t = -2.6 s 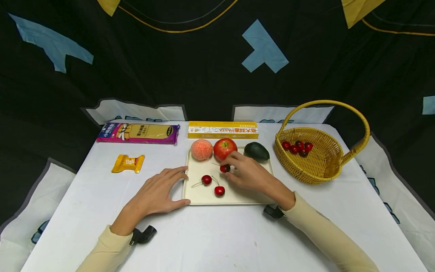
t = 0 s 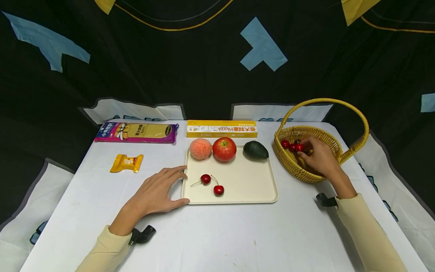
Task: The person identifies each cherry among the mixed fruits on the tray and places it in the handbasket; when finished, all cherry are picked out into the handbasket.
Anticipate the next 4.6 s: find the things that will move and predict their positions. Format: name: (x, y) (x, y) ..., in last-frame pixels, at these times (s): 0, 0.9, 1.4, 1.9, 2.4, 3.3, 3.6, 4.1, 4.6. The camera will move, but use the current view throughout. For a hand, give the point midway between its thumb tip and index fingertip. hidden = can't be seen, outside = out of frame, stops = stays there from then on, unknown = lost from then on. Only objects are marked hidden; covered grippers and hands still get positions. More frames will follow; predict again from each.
red cherry: (219, 190) (219, 190) (219, 190) (219, 190) (219, 190) (219, 190) (220, 191) (227, 184) (246, 170)
right hand: (294, 149) (292, 152) (286, 143) (262, 152) (240, 169) (214, 191) (213, 194) (221, 187) (238, 172)

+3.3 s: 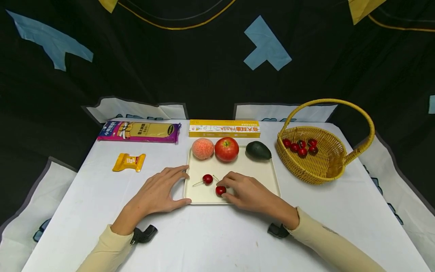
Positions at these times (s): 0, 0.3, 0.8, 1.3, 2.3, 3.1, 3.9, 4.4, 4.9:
red cherry: (221, 191) (222, 192) (229, 185) (248, 170) (291, 151) (299, 151) (298, 155) hidden hidden
right hand: (216, 191) (215, 194) (223, 187) (241, 172) (285, 152) (292, 153) (292, 155) (288, 146) (261, 150)

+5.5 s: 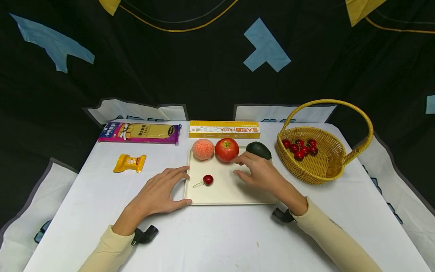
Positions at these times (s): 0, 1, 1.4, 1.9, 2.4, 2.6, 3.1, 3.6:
red cherry: (208, 180) (209, 182) (219, 175) (242, 168) (268, 156) (276, 153) (291, 151) (299, 154)
right hand: (229, 168) (203, 184) (212, 179) (234, 169) (259, 157) (267, 154) (283, 151) (295, 153)

